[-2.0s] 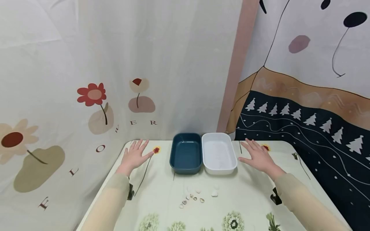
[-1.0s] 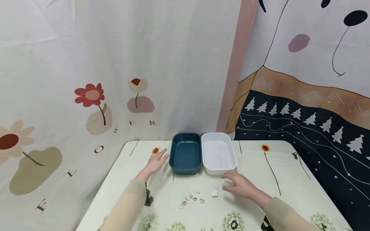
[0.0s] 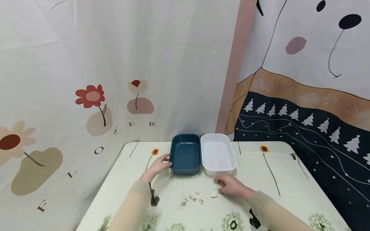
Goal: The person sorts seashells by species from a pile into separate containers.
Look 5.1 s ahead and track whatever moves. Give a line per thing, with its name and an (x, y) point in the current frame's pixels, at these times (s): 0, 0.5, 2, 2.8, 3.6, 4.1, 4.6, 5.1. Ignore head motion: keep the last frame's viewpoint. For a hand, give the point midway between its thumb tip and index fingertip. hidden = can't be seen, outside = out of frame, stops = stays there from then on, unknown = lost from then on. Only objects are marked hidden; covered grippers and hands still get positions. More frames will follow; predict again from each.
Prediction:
white clam shell: (215, 188) (215, 188) (216, 187) (218, 185) (218, 179) (218, 173) (220, 167) (220, 160)
right hand: (212, 186) (211, 187) (211, 189) (213, 186) (213, 181) (213, 175) (215, 168) (215, 162)

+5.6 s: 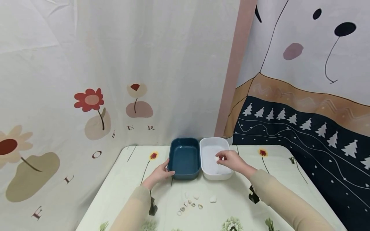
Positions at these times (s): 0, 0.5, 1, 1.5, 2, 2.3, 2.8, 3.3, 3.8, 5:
white clam shell: (217, 158) (216, 153) (215, 153) (214, 153) (214, 152) (213, 151) (207, 155) stops
right hand: (212, 160) (210, 155) (209, 155) (209, 155) (208, 154) (208, 152) (209, 152) (209, 161) (208, 178) (209, 199)

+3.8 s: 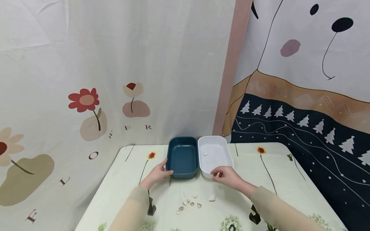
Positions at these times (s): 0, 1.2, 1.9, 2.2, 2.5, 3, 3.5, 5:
white clam shell: (212, 198) (212, 198) (212, 198) (211, 198) (212, 197) (215, 184) (216, 170) (214, 155)
right hand: (206, 177) (207, 198) (206, 199) (205, 199) (207, 198) (207, 186) (208, 173) (209, 157)

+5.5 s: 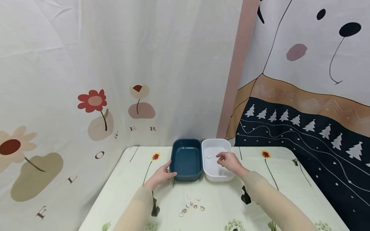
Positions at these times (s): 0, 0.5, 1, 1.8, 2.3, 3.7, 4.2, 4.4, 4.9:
small white clam shell: (198, 198) (198, 198) (198, 198) (198, 198) (199, 197) (204, 187) (206, 174) (209, 165) (216, 158)
right hand: (212, 160) (207, 169) (198, 185) (194, 198) (193, 200) (197, 189) (201, 176) (204, 167) (210, 160)

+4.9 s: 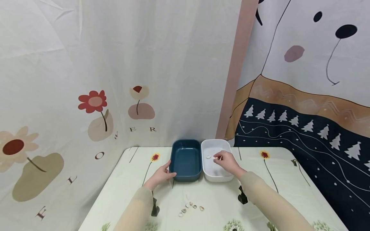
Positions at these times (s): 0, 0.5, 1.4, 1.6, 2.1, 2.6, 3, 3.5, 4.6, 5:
small white clam shell: (215, 158) (217, 156) (208, 161) stops
white clam shell: (189, 197) (189, 197) (189, 197) (189, 197) (189, 197) (189, 197) (190, 196) (193, 194) (201, 178) (209, 164)
right hand: (209, 160) (212, 157) (198, 172) (192, 184) (184, 196) (183, 199) (185, 199) (187, 198) (196, 180) (204, 167)

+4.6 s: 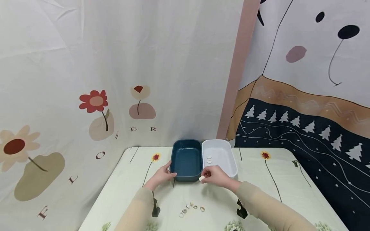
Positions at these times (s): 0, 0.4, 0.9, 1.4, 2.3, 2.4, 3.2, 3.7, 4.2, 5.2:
white clam shell: (202, 178) (210, 165) (216, 159) (217, 157) hidden hidden (215, 171) stops
right hand: (197, 180) (205, 167) (211, 161) (212, 159) (205, 171) (203, 176) (197, 202) (196, 208) stops

